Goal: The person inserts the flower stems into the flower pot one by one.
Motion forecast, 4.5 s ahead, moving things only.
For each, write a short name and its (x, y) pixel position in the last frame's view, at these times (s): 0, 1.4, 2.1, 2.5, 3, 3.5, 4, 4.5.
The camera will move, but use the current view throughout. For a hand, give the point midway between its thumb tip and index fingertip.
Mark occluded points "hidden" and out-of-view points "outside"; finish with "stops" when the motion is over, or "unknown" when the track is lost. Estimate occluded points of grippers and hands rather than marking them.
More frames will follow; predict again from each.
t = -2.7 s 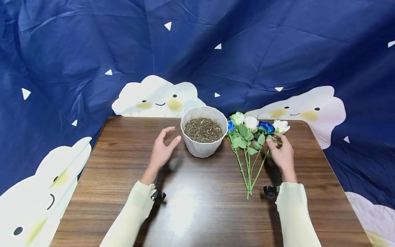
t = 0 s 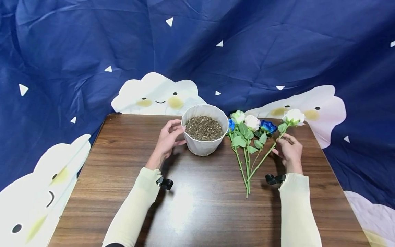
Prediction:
white rose with stem: (276, 141) (282, 116) (285, 107) (285, 99) (281, 96) (273, 93) (264, 89) (253, 89)
right hand: (283, 137) (283, 118) (285, 109) (284, 102) (278, 100) (267, 100) (258, 98) (249, 98)

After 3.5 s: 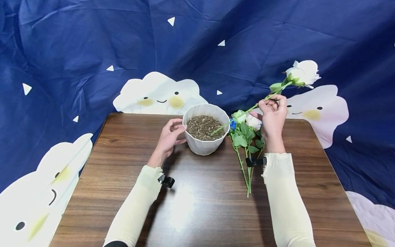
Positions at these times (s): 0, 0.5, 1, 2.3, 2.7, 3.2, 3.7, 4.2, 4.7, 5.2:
white rose with stem: (275, 93) (267, 89) (256, 89) (231, 90) (225, 90) (211, 90) (208, 90) (204, 90) (210, 89) (196, 88)
right hand: (269, 100) (260, 97) (250, 97) (229, 98) (224, 98) (212, 99) (211, 98) (208, 99) (211, 98) (215, 101)

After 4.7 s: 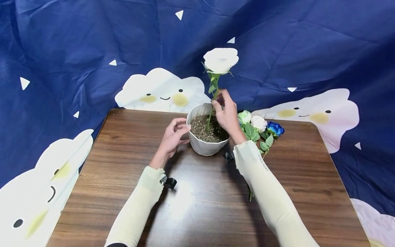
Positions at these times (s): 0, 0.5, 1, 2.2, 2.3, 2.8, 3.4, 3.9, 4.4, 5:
white rose with stem: (216, 89) (202, 86) stops
dark blue rose with stem: (268, 145) (268, 145) (268, 145) (268, 145) (268, 145) (268, 145) (277, 151) (276, 150) (280, 149) (288, 144)
right hand: (218, 98) (222, 101) (239, 107) (278, 122) (279, 123) (284, 131) (278, 141) (273, 145) (276, 143) (282, 135)

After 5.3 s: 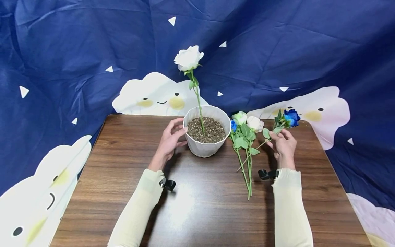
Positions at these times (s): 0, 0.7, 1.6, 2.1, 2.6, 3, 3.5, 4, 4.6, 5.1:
dark blue rose with stem: (274, 134) (277, 125) (278, 115) (278, 110) (276, 102) (270, 99) (259, 101) (245, 103) (233, 97) (223, 98)
right hand: (276, 130) (279, 120) (281, 111) (280, 104) (277, 97) (272, 94) (261, 97) (248, 98) (234, 96) (226, 99)

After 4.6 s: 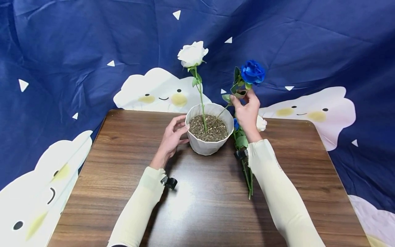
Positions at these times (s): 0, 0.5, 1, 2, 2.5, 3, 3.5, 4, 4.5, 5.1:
dark blue rose with stem: (237, 95) (227, 96) (224, 99) (215, 98) (215, 96) stops
right hand: (238, 94) (230, 97) (226, 98) (219, 99) (215, 97) (227, 100) (244, 103) (260, 107) (266, 114) (264, 125)

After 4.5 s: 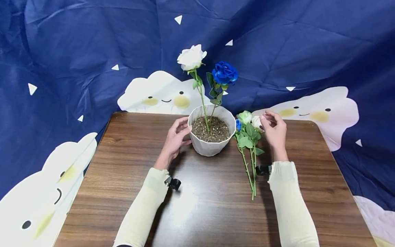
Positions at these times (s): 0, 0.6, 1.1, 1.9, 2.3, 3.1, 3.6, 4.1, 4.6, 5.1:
pale pink rose with stem: (255, 147) (255, 147) (255, 144) (256, 145) (260, 140) (270, 130) (276, 122) (277, 116) (279, 112) (280, 105)
right hand: (267, 115) (266, 126) (263, 134) (261, 139) (266, 134) (276, 124) (283, 117) (284, 111) (289, 109) (290, 104)

